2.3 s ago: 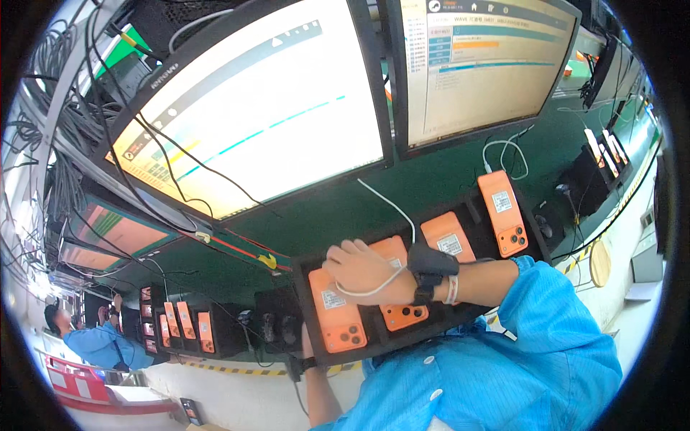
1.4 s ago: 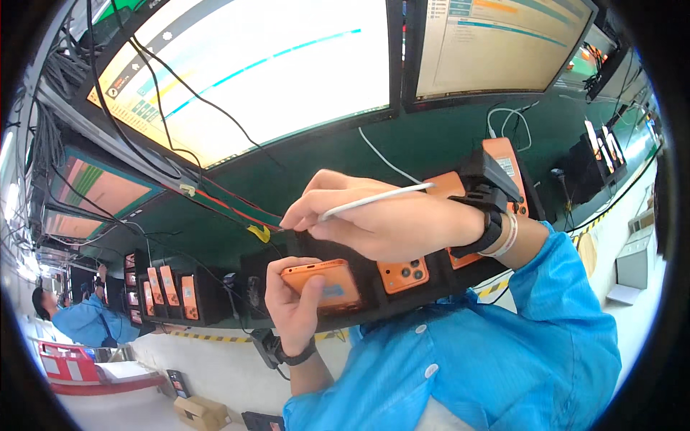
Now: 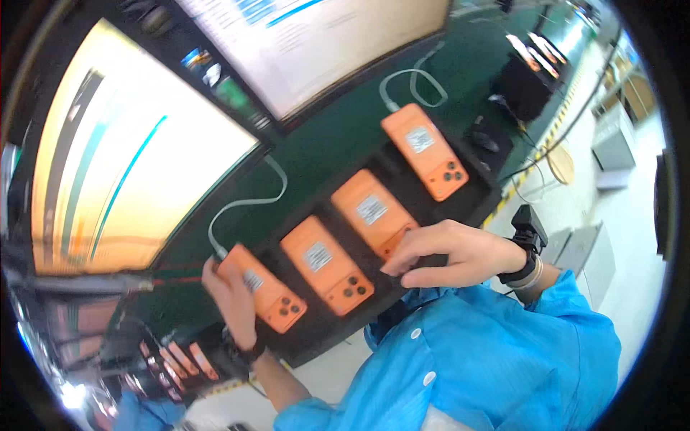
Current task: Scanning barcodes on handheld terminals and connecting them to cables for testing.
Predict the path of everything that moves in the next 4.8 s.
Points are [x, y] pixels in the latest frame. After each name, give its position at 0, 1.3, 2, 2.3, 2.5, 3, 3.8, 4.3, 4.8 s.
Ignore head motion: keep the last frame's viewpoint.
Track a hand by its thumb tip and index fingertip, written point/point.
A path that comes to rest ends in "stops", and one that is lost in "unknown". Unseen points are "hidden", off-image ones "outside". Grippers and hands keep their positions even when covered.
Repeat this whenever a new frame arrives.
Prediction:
white USB cable: hidden [500, 23] [500, 23] [494, 29] [505, 25] [505, 33] [509, 31] [519, 39] [521, 40]
black barcode scanner: hidden hidden [490, 109] [490, 109] [490, 109] [475, 135] [551, 87] [556, 57] [552, 57]
left hand: [228, 267]/[212, 260] [570, 148]/[567, 148] [539, 104]/[536, 106] [510, 130]/[507, 133] [499, 136]/[493, 138] [480, 148]/[470, 152] [548, 108]/[541, 109] [555, 76]/[550, 79] [549, 74]/[551, 83]
right hand: [410, 284]/[392, 271] [580, 156]/[570, 164] [519, 43]/[514, 46] [490, 41]/[491, 51] [503, 41]/[501, 47] [508, 55]/[508, 61] [520, 58]/[509, 48] [529, 66]/[521, 57] [531, 67]/[525, 57]

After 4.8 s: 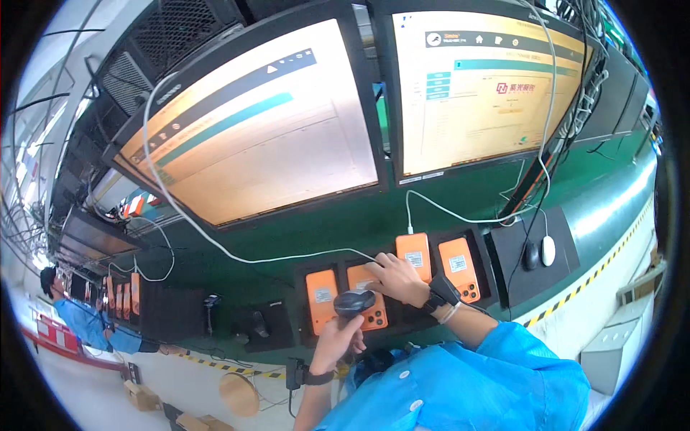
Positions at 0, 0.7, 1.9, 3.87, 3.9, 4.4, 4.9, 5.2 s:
orange smartphone: [367, 291] [367, 291] [367, 291] [360, 309] [360, 309] [362, 283] [363, 275] [363, 275]
white USB cable: [329, 252] [326, 251] [334, 240] [360, 236] [359, 235] [346, 219] [346, 212] [346, 212]
black barcode scanner: [354, 304] [351, 302] [281, 331] [293, 302] stops
left hand: [360, 318]/[360, 330] [361, 315]/[360, 325] [308, 300]/[317, 296] [362, 306]/[354, 291] [362, 306]/[353, 290] [334, 313]/[324, 300] [305, 311]/[291, 304] [315, 307]/[305, 307]
right hand: [370, 287]/[371, 269] [369, 285]/[369, 266] [371, 292]/[377, 270] [355, 294]/[358, 283] [355, 293]/[358, 282] [359, 256]/[357, 233] [410, 222]/[413, 218] [410, 219]/[415, 222]

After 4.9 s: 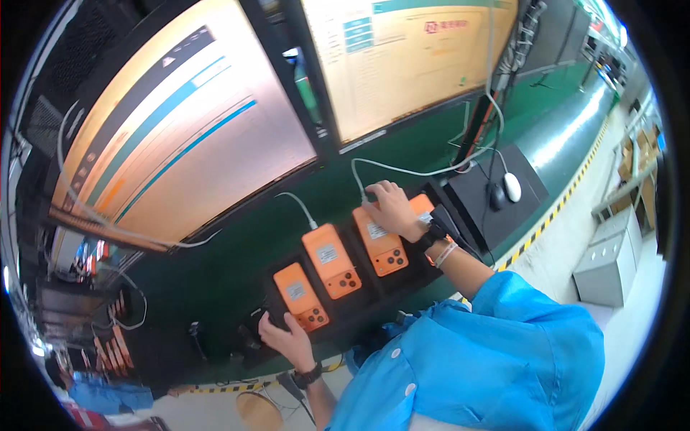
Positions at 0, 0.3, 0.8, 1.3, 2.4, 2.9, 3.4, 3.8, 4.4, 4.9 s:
white USB cable: [142, 315] [142, 315] [142, 315] [142, 315] [142, 315] [136, 308] [121, 313] [133, 314] [131, 308] [235, 284]
white USB cable: [375, 164] [381, 165] [392, 174] [424, 182] hidden hidden hidden hidden hidden hidden
black barcode scanner: [195, 330] [195, 330] [195, 330] [195, 330] [195, 330] [195, 330] [195, 330] [195, 330] [195, 330] [246, 357]
left hand: [287, 316]/[271, 313] [295, 308]/[286, 311] [293, 308]/[284, 309] [293, 316]/[290, 311] [229, 422]/[234, 419] [145, 399]/[147, 397] [117, 360]/[116, 357] [129, 349]/[117, 332] stops
right hand: [366, 197]/[368, 193] [366, 194]/[372, 195] [378, 193]/[380, 199] [382, 222]/[391, 200] [132, 392]/[130, 387] [127, 322]/[129, 306] [114, 328]/[122, 331] [124, 329]/[132, 331] [123, 323]/[130, 324] [232, 340]/[240, 341]

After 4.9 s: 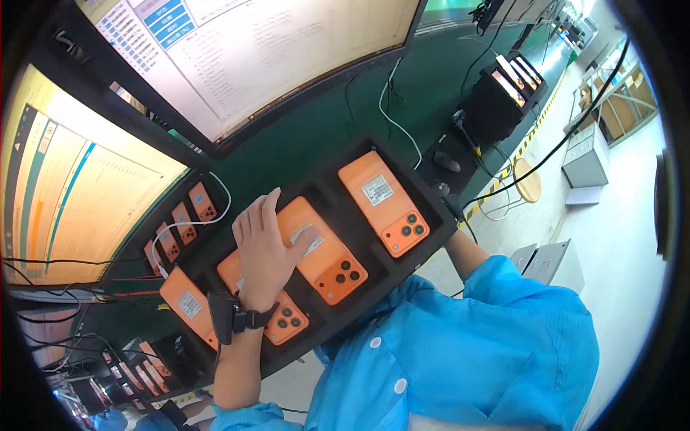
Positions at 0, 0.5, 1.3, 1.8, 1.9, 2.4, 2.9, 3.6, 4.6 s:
orange smartphone: [321, 251] [321, 251] [321, 251] [321, 251] [321, 251] [321, 251] [321, 251] [346, 256] [321, 235]
white USB cable: [399, 127] [407, 135] [431, 209] [434, 200] [436, 200] [447, 150] [408, 135] [397, 152] [326, 124]
black barcode scanner: [442, 194] [445, 194] [312, 289] [243, 355] [240, 363] [421, 162] [442, 203] stops
left hand: [313, 232]/[277, 193] [319, 228]/[283, 189] [309, 223]/[283, 188] [312, 221]/[283, 188] [313, 221]/[284, 187] [315, 274]/[300, 247] [284, 266]/[295, 251] [340, 265]/[324, 245] [265, 321]/[251, 303]
right hand: [404, 195]/[409, 196] [401, 193]/[405, 195] [384, 279]/[422, 266] [386, 264]/[424, 256] [388, 263]/[423, 255] [429, 170]/[439, 172] [409, 188]/[406, 185] [347, 215]/[341, 209] [298, 206]/[302, 186]

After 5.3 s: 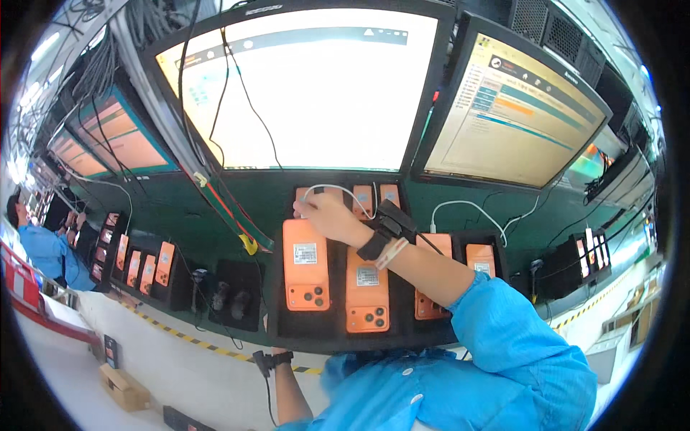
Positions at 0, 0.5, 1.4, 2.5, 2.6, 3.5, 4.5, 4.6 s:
orange smartphone: [368, 287] [368, 287] [368, 287] [368, 287] [368, 287] [385, 290] [364, 311] [364, 310]
white USB cable: [334, 186] [331, 192] [372, 202] [368, 208] [359, 213] [373, 206] [385, 226] [384, 225]
black barcode scanner: hidden hidden [287, 290] [243, 250] [245, 270] hidden hidden hidden
left hand: [285, 317]/[284, 308] [294, 298]/[290, 290] [285, 324]/[284, 314] [250, 267]/[237, 260] [256, 283]/[249, 278] [264, 283]/[267, 279] [363, 318]/[345, 287] [363, 318]/[344, 287]
right hand: [296, 203]/[300, 214] [299, 219]/[307, 229] [367, 270]/[377, 239] [368, 267]/[378, 239] [365, 275]/[369, 251] [376, 246]/[375, 256] [368, 285]/[387, 278] [367, 290]/[382, 284]

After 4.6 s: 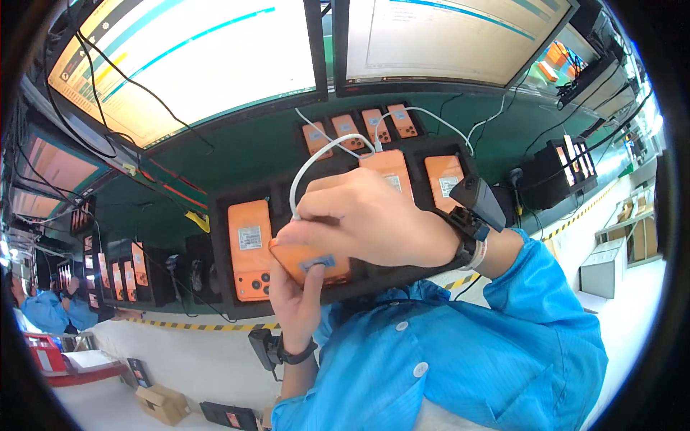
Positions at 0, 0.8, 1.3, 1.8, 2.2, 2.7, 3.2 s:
orange smartphone: [312, 262] [311, 204] [324, 200] stops
white USB cable: [315, 157] [312, 119] [312, 119] hidden hidden hidden hidden
left hand: [318, 269]/[291, 238] [302, 261]/[300, 252] [411, 284]/[417, 283] [533, 287]/[530, 289] [559, 253]/[557, 255] [547, 167]/[545, 164] [552, 180]/[544, 166]
right hand: [292, 242]/[316, 229] [338, 201]/[331, 177] [528, 262]/[518, 250] [573, 309]/[568, 299] [574, 287]/[567, 280] [586, 235]/[580, 233] [585, 182]/[581, 180]

